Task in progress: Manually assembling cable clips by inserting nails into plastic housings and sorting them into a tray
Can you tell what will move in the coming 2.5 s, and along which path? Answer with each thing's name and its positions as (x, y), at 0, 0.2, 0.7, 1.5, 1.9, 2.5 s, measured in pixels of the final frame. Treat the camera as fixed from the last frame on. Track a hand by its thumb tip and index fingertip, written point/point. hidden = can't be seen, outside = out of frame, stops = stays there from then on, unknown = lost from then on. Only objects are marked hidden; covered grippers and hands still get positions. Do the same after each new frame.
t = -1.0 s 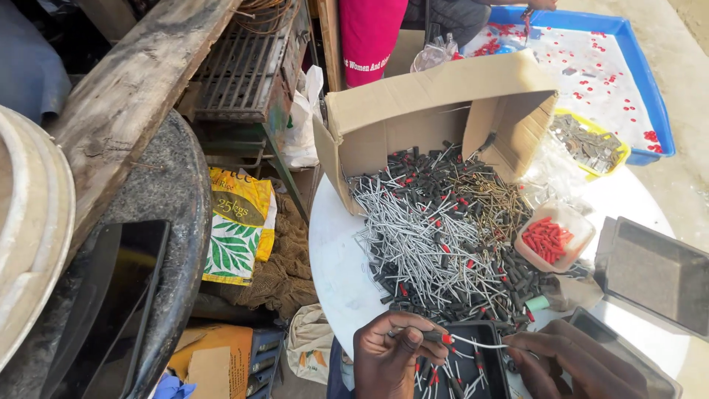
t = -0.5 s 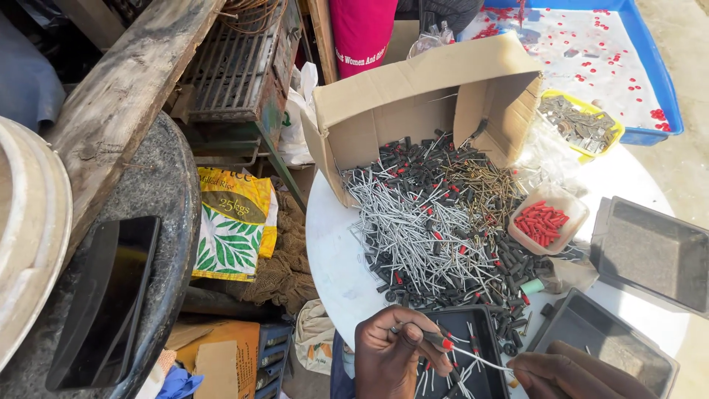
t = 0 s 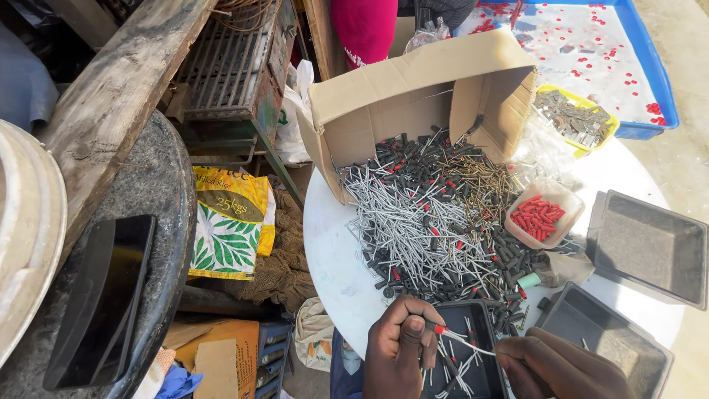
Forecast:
left hand: (417, 313)/(439, 325) (413, 311)/(437, 323) (417, 314)/(435, 328) (420, 333)/(433, 332) (415, 339)/(432, 337) (436, 340)/(447, 334)
right hand: (499, 348)/(499, 363) (481, 360)/(481, 359) (500, 361)/(482, 341) (476, 350)/(469, 350) (488, 360)/(463, 342) (478, 339)/(469, 345)

